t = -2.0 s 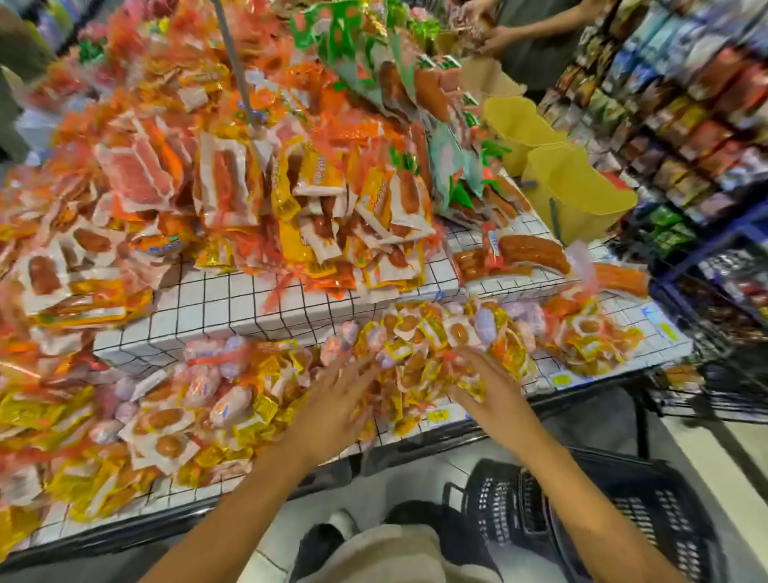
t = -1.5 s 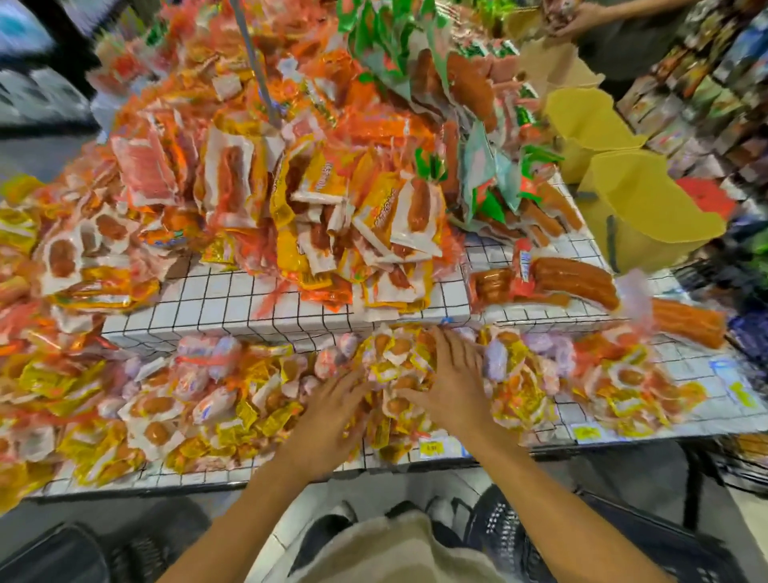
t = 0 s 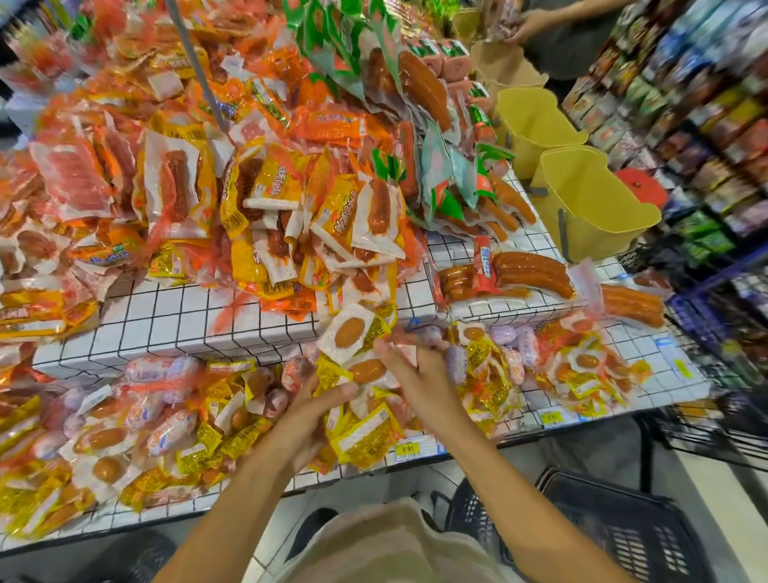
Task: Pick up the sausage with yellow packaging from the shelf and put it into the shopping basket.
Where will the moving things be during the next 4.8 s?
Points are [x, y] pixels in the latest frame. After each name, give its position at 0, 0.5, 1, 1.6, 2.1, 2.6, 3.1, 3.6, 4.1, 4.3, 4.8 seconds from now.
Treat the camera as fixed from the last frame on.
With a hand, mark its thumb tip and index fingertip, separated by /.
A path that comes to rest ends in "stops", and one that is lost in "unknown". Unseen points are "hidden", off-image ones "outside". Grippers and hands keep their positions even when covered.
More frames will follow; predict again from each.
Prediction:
net bag of yellow sausage packs: [360, 387] [438, 379] [520, 378] [532, 372] [528, 368] [525, 369] [504, 365] [461, 381] [432, 420] [467, 463] [664, 562]
net bag of yellow sausage packs: [578, 358] [578, 358] [581, 362] [580, 358] [577, 357] [604, 352] [597, 336] [559, 362] [558, 468] [585, 526] outside
left hand: [364, 395]/[359, 363] [438, 381]/[428, 356] [538, 371]/[495, 347] [551, 370]/[472, 347] [539, 364]/[490, 345] [540, 361]/[487, 345] [516, 352]/[443, 337] [450, 371]/[438, 354] [425, 421]/[415, 392] [467, 463]/[455, 423] [665, 564]/[644, 527]
right hand: [380, 341]/[373, 347] [525, 356]/[528, 340] [578, 381]/[598, 362] [598, 370]/[596, 357] [588, 336]/[604, 345] [620, 317]/[629, 316] [643, 297]/[617, 294] [614, 338]/[596, 329] [629, 471]/[599, 451] [668, 534]/[625, 509] outside

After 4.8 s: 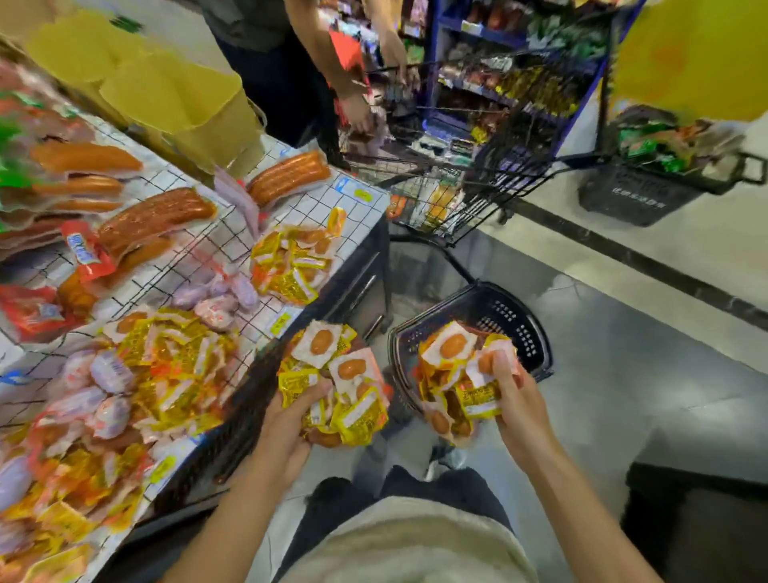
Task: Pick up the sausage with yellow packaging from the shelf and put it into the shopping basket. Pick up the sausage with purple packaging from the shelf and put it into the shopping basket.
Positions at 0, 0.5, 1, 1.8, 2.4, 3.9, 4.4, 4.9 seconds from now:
net bag of yellow sausage packs: [332, 385] [436, 352] [433, 356] [437, 383] [433, 383] [425, 392] [425, 392] hidden
net bag of yellow sausage packs: [462, 379] [513, 370] [476, 364] [465, 367] [457, 372] [450, 384] [450, 384] hidden
left hand: [333, 386]/[328, 365] [432, 361]/[429, 350] [434, 363]/[431, 356] [438, 396]/[422, 378] [439, 406]/[435, 380] [306, 413]/[287, 378] [121, 476]/[112, 442] [82, 433]/[55, 426]
right hand: [497, 351]/[475, 358] [532, 364]/[519, 374] [494, 363]/[487, 367] [471, 362]/[473, 366] [460, 383]/[469, 373] [408, 373]/[402, 336] [264, 385]/[260, 344] [207, 293]/[224, 283]

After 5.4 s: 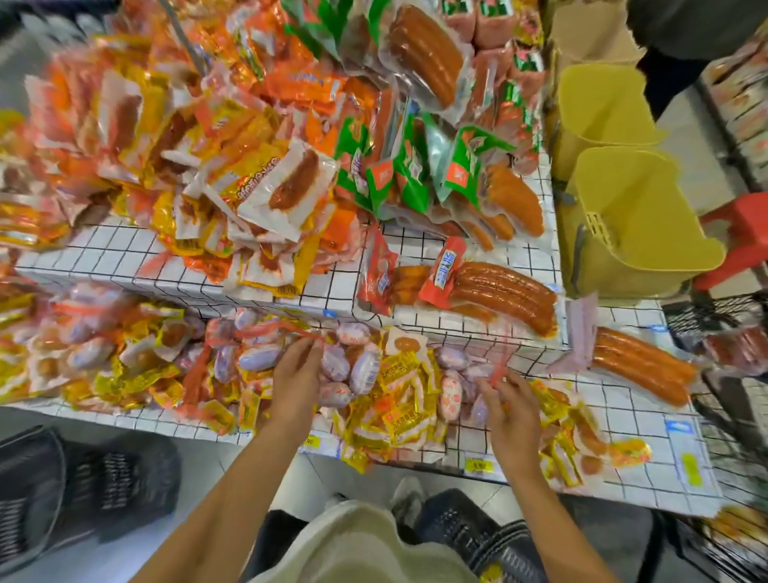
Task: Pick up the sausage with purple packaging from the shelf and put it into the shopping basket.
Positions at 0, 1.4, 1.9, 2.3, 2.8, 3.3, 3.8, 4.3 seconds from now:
net bag of purple sausages: [347, 364] [109, 466] outside outside outside outside outside [61, 516]
net bag of purple sausages: [464, 383] [171, 474] outside outside outside outside outside [61, 491]
left hand: [319, 343]/[320, 335] [6, 450]/[40, 434] outside outside outside outside outside [54, 519]/[56, 512]
right hand: [484, 391]/[480, 388] [174, 398]/[119, 419] outside outside outside outside outside [58, 485]/[65, 487]

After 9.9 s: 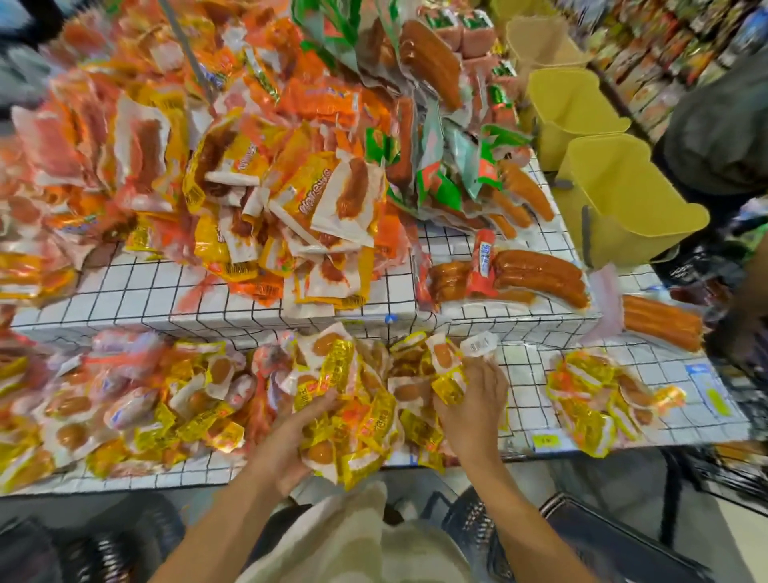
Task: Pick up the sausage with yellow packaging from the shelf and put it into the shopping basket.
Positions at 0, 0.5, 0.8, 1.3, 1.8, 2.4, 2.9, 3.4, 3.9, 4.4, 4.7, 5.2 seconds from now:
net bag of yellow sausage packs: [343, 405] [342, 416] [338, 425] [320, 451] [294, 539] outside outside outside outside [555, 571] [549, 550] [546, 549]
net bag of yellow sausage packs: [432, 394] [435, 401] [431, 400] [455, 408] outside outside outside outside outside outside outside outside
left hand: [340, 396]/[348, 388] [338, 410]/[348, 403] [335, 417]/[342, 412] [308, 428]/[326, 425] [287, 524]/[317, 494] outside outside outside outside/[558, 565] [559, 575]/[546, 549] [542, 551]/[522, 524] outside
right hand: [432, 395]/[464, 367] [415, 388]/[451, 365] [407, 393]/[436, 366] [471, 376]/[475, 364] [500, 578]/[490, 549] outside outside outside outside outside outside outside

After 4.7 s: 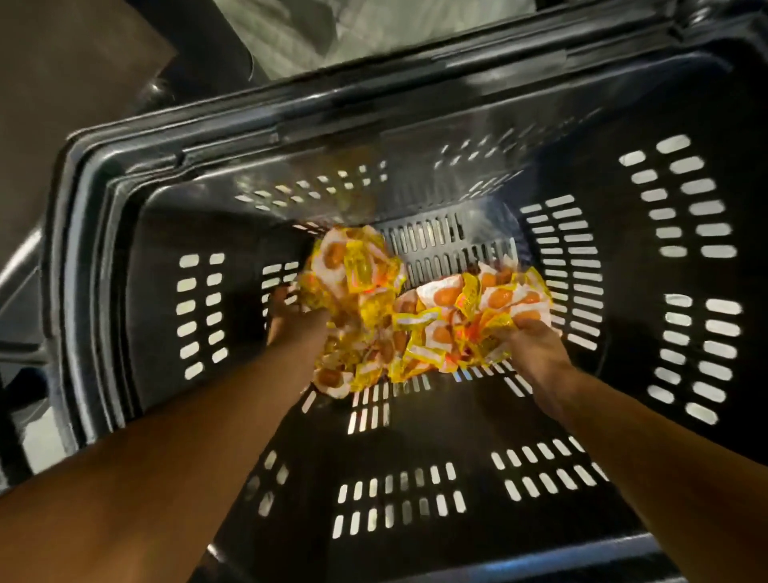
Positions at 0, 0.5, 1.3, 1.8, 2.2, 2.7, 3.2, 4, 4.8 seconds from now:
left hand: [332, 300]/[285, 281] [295, 456]/[316, 392] unknown
right hand: [488, 332]/[495, 321] [517, 445]/[517, 404] unknown

